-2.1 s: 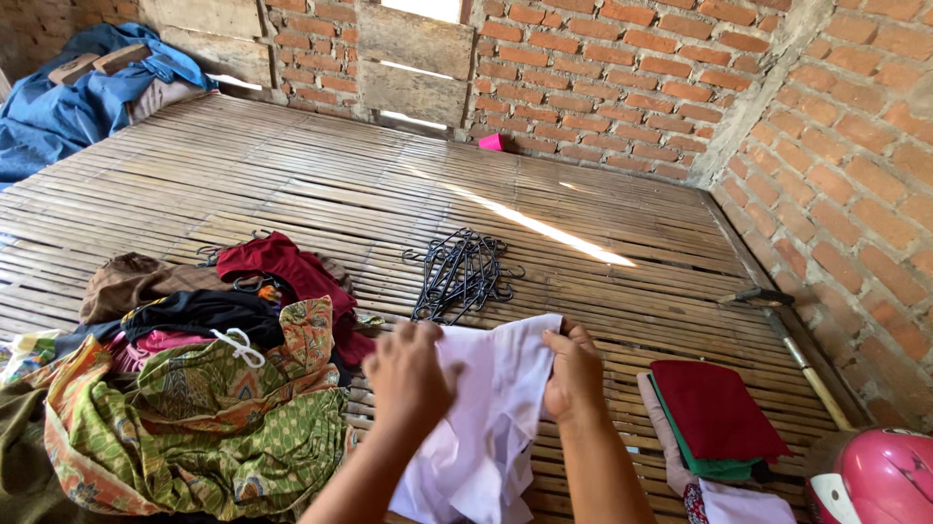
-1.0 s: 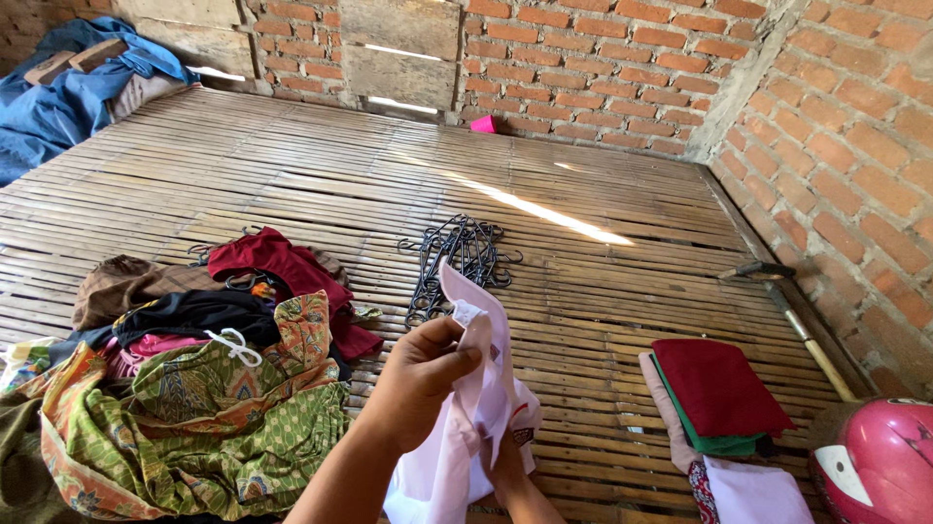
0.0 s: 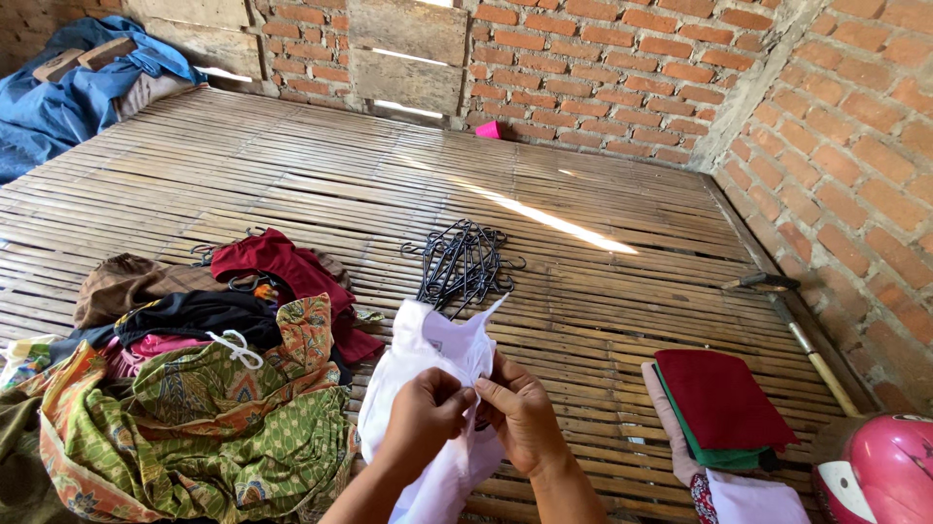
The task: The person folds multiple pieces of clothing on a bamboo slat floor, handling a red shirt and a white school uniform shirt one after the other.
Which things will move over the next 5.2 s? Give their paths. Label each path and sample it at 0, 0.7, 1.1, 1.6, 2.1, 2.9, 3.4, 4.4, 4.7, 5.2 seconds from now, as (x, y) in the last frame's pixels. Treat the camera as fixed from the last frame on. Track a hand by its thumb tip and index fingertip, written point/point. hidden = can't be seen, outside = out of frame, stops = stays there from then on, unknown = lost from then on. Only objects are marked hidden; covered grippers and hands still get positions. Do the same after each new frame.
white school uniform shirt: (445, 422) (458, 428) (453, 437) (451, 443) (451, 445) (438, 437) (460, 439) stops
left hand: (472, 394)/(464, 392) (463, 387)/(462, 385) (464, 391)/(469, 385) (456, 388)/(463, 381) (478, 391)/(473, 395) (460, 360)/(462, 361) (487, 426)/(476, 414) (476, 409)/(479, 404) (455, 399)/(462, 394) (467, 395)/(468, 394)
right hand: (482, 382)/(471, 352) (485, 387)/(484, 373) (475, 391)/(475, 377) (472, 393)/(469, 374) (466, 397)/(483, 384) (453, 427)/(465, 408) (503, 374)/(497, 385) (481, 402)/(471, 385) (510, 387)/(504, 383) (488, 401)/(492, 387)

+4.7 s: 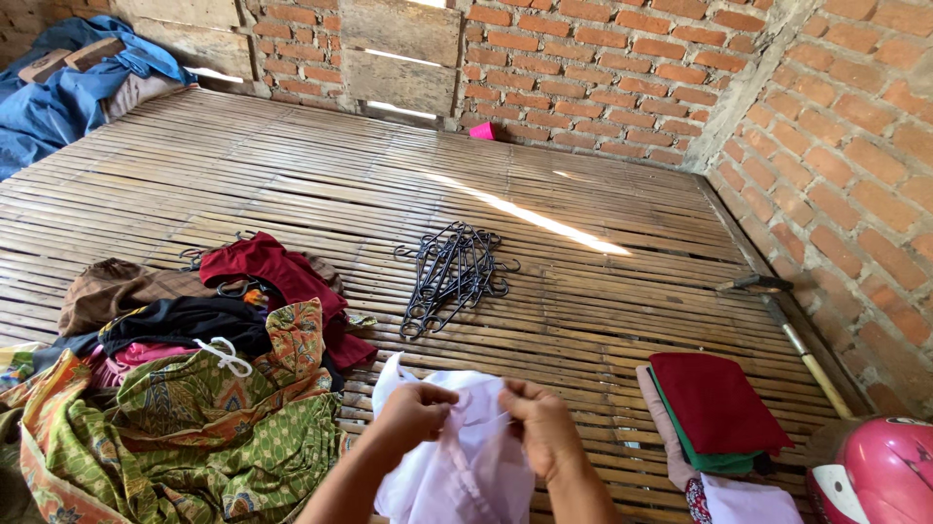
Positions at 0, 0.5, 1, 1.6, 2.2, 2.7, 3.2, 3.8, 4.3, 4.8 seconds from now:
white school uniform shirt: (461, 451) (454, 451) (449, 469) (442, 462) (446, 458) (442, 461) (437, 469) (440, 463) (449, 465) (435, 465)
left hand: (446, 405)/(454, 399) (458, 400)/(460, 399) (458, 412)/(461, 398) (458, 410)/(457, 398) (459, 403)/(459, 394) (464, 404)/(465, 403) (455, 412)/(448, 400) (460, 405)/(453, 396) (462, 412)/(459, 403) (453, 375)/(450, 374)
right hand: (501, 392)/(495, 387) (480, 406)/(484, 392) (470, 415)/(493, 382) (472, 411)/(489, 387) (468, 411)/(505, 374) (463, 412)/(487, 371) (455, 421)/(479, 397) (470, 403)/(481, 402) (479, 409)/(486, 389) (452, 415)/(455, 415)

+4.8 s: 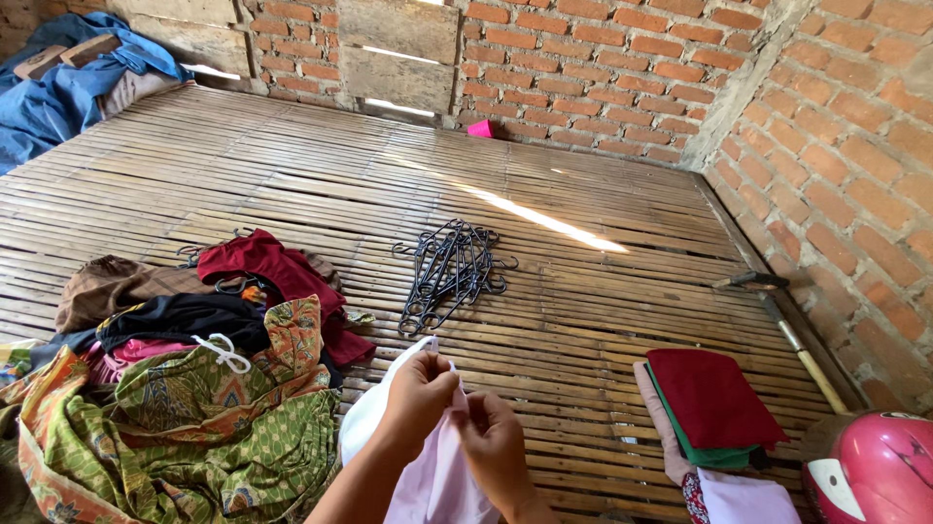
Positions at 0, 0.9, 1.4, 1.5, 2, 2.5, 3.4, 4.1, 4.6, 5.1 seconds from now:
white school uniform shirt: (434, 460) (442, 451) (462, 455) (458, 450) (455, 455) (447, 470) stops
left hand: (453, 372)/(450, 370) (462, 377)/(461, 366) (435, 404)/(433, 409) (427, 384)/(427, 387) (455, 386)/(446, 382) (464, 404)/(462, 396) (457, 405)/(460, 397) (459, 410)/(462, 408) stops
right hand: (452, 411)/(455, 411) (494, 402)/(479, 385) (535, 376)/(521, 380) (502, 400)/(510, 385) (493, 395)/(484, 403) (475, 406)/(473, 405) (474, 403)/(466, 407) (474, 416)/(463, 410) (470, 418)/(466, 414) (474, 414)/(465, 418)

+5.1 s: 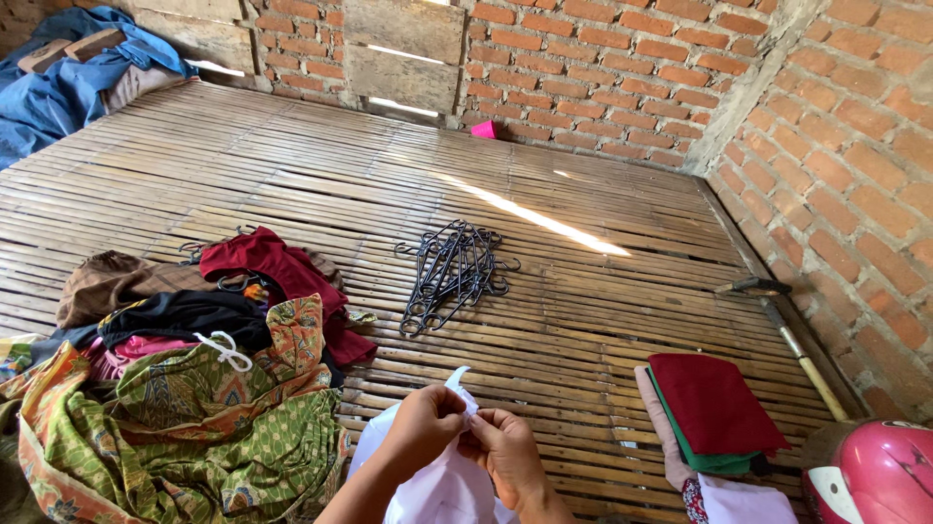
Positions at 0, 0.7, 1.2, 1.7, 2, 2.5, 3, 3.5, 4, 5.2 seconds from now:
white school uniform shirt: (442, 477) (442, 481) (443, 481) (438, 480) (440, 481) (430, 462) (460, 400) (458, 390) (457, 402) (449, 408)
left hand: (464, 417)/(463, 414) (467, 417)/(466, 413) (469, 418)/(469, 417) (457, 419)/(456, 419) (461, 418)/(463, 403) (484, 479)/(486, 471) (434, 362)/(445, 359) (439, 369)/(472, 350) (405, 376)/(404, 359) (406, 357)/(404, 339)
right hand: (475, 416)/(465, 420) (483, 413)/(471, 417) (471, 423)/(471, 424) (459, 429)/(462, 433) (475, 420)/(470, 424) (498, 425)/(475, 408) (473, 464)/(447, 435) (491, 412)/(491, 384) (505, 365)/(508, 354) (521, 370)/(512, 384)

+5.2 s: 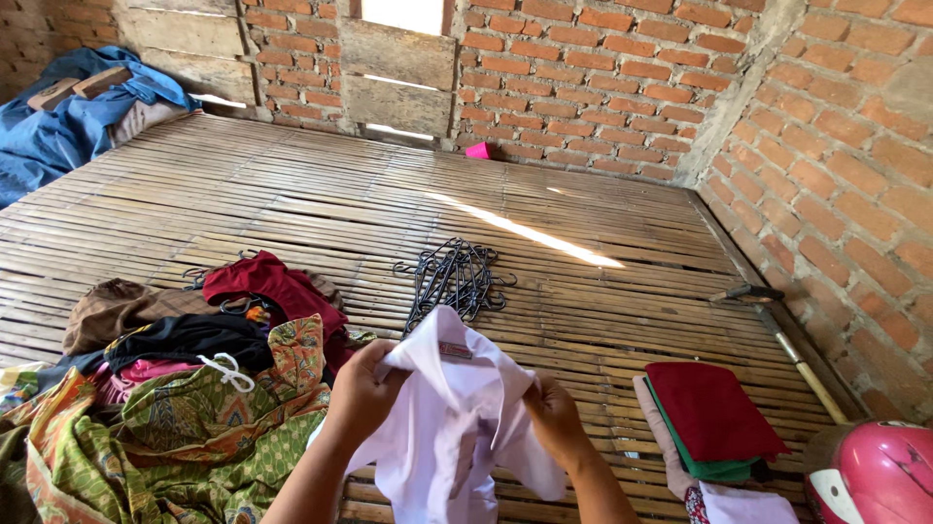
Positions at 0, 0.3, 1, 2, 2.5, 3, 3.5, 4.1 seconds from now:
white school uniform shirt: (449, 419) (449, 412) (461, 347) (459, 404) (464, 404) (460, 402) (443, 414) (443, 412)
left hand: (406, 370)/(403, 353) (409, 344)/(401, 333) (345, 258)/(352, 248) (464, 325)/(473, 329) (481, 398)/(500, 359) (444, 377)/(463, 362) (420, 379)/(433, 368) (415, 408)/(436, 372)
right hand: (519, 380)/(510, 395) (522, 394)/(518, 373) (600, 304)/(602, 296) (510, 339)/(486, 348) (521, 348)/(487, 358) (537, 354)/(542, 326) (540, 340)/(543, 311) (521, 355)/(526, 326)

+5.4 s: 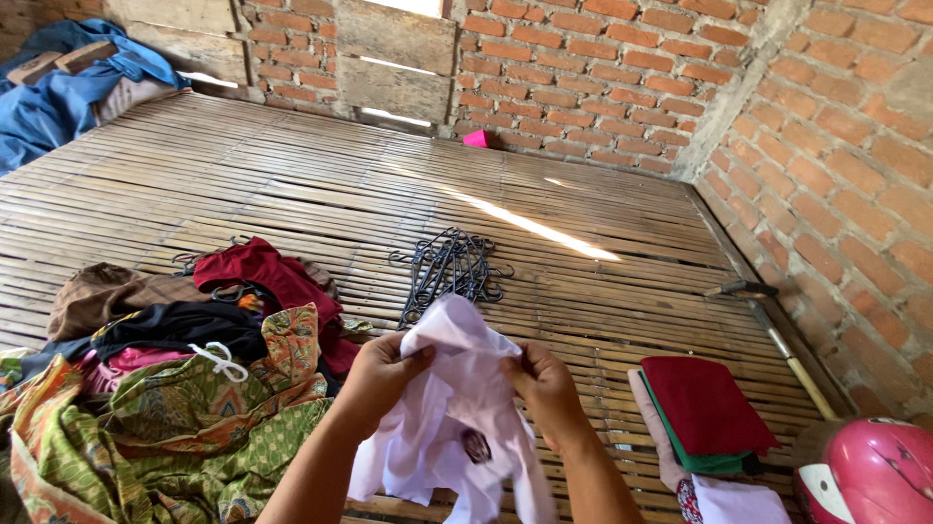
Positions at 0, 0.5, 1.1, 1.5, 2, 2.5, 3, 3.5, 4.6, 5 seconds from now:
white school uniform shirt: (452, 408) (451, 415) (443, 425) (431, 423) (421, 437) (435, 439) (441, 425) (460, 436) (452, 434) (452, 424)
left hand: (433, 353)/(440, 349) (427, 355)/(433, 343) (415, 372)/(423, 351) (422, 369)/(427, 359) (422, 393)/(431, 378) (420, 382)/(429, 376) (422, 362)/(423, 355) (465, 370)/(473, 360) (469, 374)/(472, 345) (462, 373)/(453, 314)
right hand: (504, 365)/(499, 355) (495, 387)/(509, 345) (503, 388)/(513, 367) (496, 392)/(486, 367) (492, 401)/(496, 390) (504, 425)/(497, 367) (501, 364)/(501, 385) (487, 349)/(468, 367) (501, 353)/(477, 345) (479, 351)/(476, 330)

